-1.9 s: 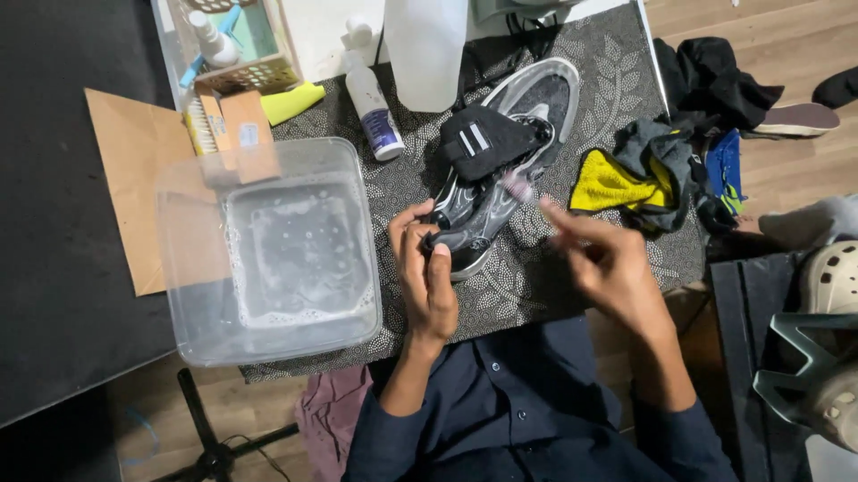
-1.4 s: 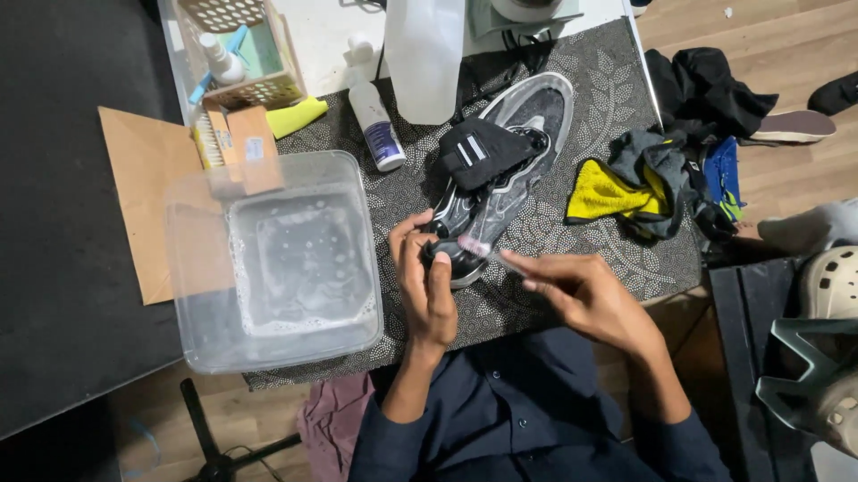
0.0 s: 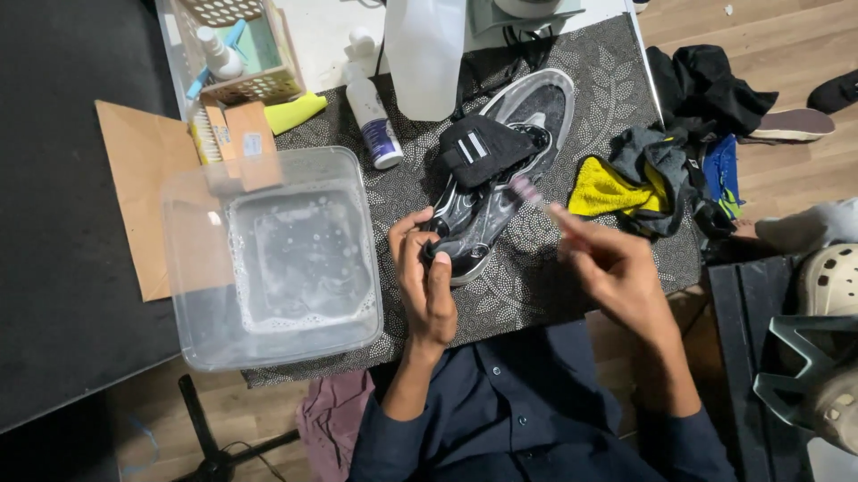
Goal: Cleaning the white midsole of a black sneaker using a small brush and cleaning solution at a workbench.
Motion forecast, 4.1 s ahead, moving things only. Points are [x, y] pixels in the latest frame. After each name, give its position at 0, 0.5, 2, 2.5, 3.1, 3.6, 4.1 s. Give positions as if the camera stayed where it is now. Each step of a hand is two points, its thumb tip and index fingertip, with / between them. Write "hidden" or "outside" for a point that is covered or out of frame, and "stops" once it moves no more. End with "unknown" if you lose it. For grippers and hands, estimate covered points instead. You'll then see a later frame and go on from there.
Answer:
small toothbrush with red and white bristles: [552, 212] [532, 229] [544, 216] [515, 243] [568, 190] [507, 265] [521, 243]
right hand: [566, 252]/[549, 212] [552, 264]/[526, 229] [558, 247]/[544, 207] [536, 276]/[512, 242] [577, 221]/[566, 180] [534, 291]/[509, 267] [538, 274]/[520, 245]

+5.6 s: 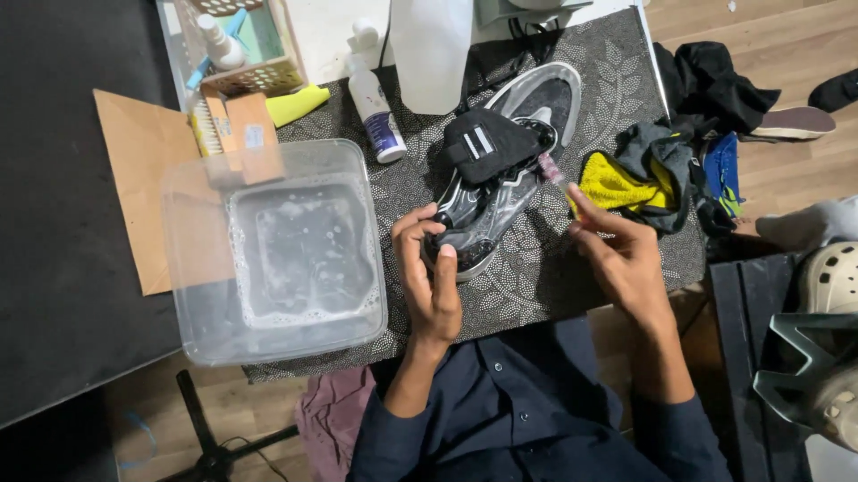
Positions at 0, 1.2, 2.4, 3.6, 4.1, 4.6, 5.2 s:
small toothbrush with red and white bristles: [570, 194] [512, 252] [508, 267] [519, 255] [528, 231] [509, 274] [524, 240]
right hand: [575, 226]/[570, 187] [529, 283]/[508, 255] [527, 295]/[499, 268] [545, 277]/[518, 255] [553, 257]/[527, 232] [538, 292]/[505, 272] [554, 270]/[524, 239]

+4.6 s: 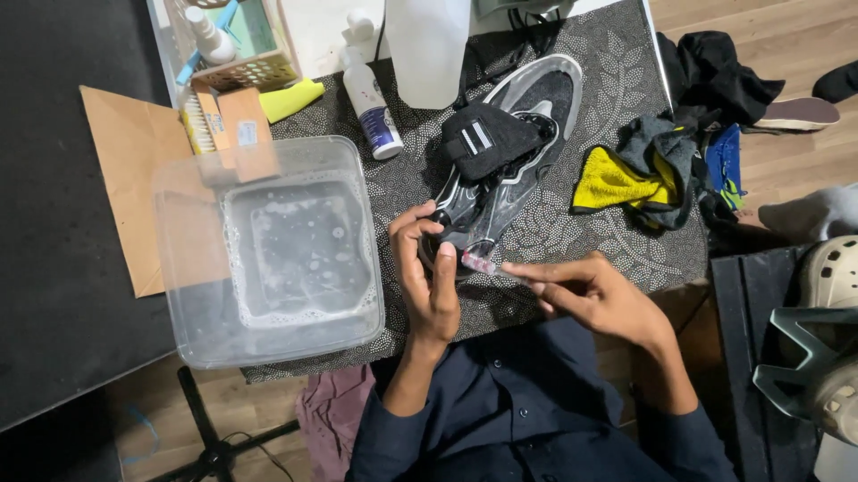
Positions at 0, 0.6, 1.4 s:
small toothbrush with red and white bristles: [508, 272] [524, 237] [549, 211]
right hand: [538, 290]/[505, 270] [554, 268]/[524, 236] [570, 246]/[548, 215]

